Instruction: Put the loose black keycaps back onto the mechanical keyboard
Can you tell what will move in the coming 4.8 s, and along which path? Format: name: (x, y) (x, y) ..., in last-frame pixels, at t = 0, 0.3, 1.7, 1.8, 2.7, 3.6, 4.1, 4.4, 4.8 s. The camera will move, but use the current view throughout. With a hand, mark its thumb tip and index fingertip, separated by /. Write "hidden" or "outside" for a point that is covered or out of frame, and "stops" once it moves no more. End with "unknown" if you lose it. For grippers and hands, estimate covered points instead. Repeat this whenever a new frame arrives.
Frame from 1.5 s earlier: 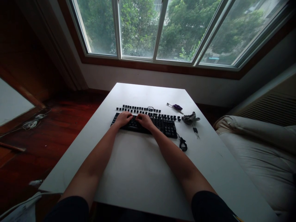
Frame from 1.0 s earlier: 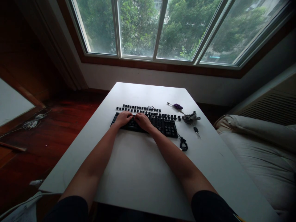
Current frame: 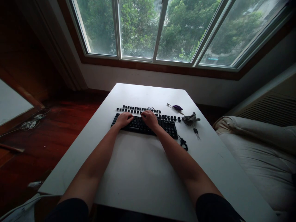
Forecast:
black keycap: hidden (143, 114) (137, 118) (137, 118) hidden hidden hidden hidden hidden
black keycap: hidden hidden hidden hidden hidden (145, 115) (143, 114) (140, 117) (139, 119)
right hand: (142, 116)/(141, 116) (145, 116)/(144, 114) (139, 121)/(138, 121) (139, 122)/(138, 122) (151, 112)/(151, 113) (145, 117)/(145, 115) (143, 115)/(143, 115) (141, 120)/(141, 120) (140, 121)/(140, 121)

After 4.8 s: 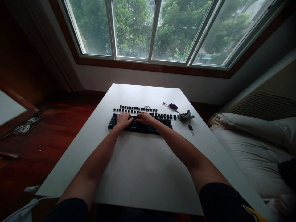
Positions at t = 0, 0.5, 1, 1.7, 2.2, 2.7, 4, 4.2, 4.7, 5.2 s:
right hand: (137, 121)/(137, 120) (137, 120)/(137, 120) (137, 122)/(137, 120) (150, 113)/(149, 114) (144, 115)/(144, 114) (144, 114)/(144, 115) (143, 117)/(141, 114) (142, 118)/(141, 117) (141, 120)/(141, 120) (141, 121)/(140, 121)

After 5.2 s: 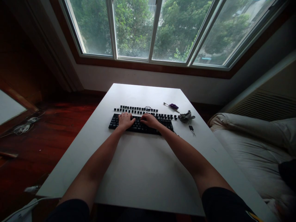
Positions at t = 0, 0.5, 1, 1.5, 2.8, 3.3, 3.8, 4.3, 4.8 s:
black keycap: hidden hidden hidden (148, 114) (146, 115) (144, 114) (144, 119) (143, 119) hidden
left hand: (135, 119)/(131, 119) (135, 119)/(131, 119) (136, 118)/(132, 119) (143, 123)/(142, 123) (142, 122)/(142, 124) (140, 120)/(140, 122) (139, 120)/(139, 122) (139, 120)/(139, 122) (145, 125)/(145, 122)
right hand: (141, 121)/(141, 121) (141, 122)/(141, 121) (145, 118)/(143, 118) (154, 114)/(151, 114) (147, 116)/(145, 116) (146, 115)/(144, 114) (145, 121)/(144, 121) (144, 123)/(143, 122) (149, 119)/(147, 118)

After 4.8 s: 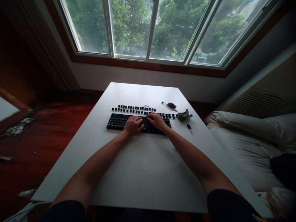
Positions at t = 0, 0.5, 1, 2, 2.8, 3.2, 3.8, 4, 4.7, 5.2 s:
black keycap: hidden (156, 114) (154, 115) (147, 116) (145, 119) (145, 118) (145, 119) (145, 119) hidden hidden
left hand: (144, 125)/(144, 121) (148, 132)/(145, 118) (147, 132)/(146, 119) stops
right hand: (148, 118)/(146, 117) (161, 119)/(159, 118) (154, 116)/(154, 116) (147, 118)/(147, 117) (145, 120)/(145, 120) (144, 120)/(144, 120) (145, 119)/(145, 120) (144, 119)/(145, 120) (154, 114)/(153, 115) (158, 115)/(157, 115)

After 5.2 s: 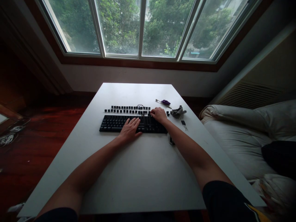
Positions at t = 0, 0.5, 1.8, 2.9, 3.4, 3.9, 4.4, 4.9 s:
black keycap: (151, 113) (148, 113) (142, 118) stops
right hand: (151, 114)/(151, 114) (148, 114)/(149, 114) (143, 120)/(142, 120) (145, 122)/(143, 121) (145, 123)/(142, 121) (144, 122)/(142, 121) (145, 122)/(142, 121) (147, 120)/(143, 119)

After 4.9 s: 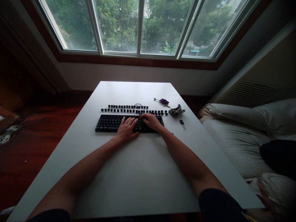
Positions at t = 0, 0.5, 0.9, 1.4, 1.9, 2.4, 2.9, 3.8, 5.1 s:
black keycap: hidden hidden hidden hidden hidden hidden hidden (151, 113) (143, 122)
left hand: (139, 132)/(138, 120) (131, 124)/(130, 119) (133, 126)/(134, 121) (136, 128)/(136, 121) (137, 129)/(137, 120) (138, 130)/(140, 123) (138, 133)/(141, 126) stops
right hand: (144, 119)/(140, 119) (146, 119)/(143, 120) (146, 119)/(143, 120) (143, 122)/(140, 122) (154, 113)/(151, 113) (154, 114)/(153, 113) (155, 114)/(153, 113) (151, 114)/(151, 113) (145, 125)/(144, 123)

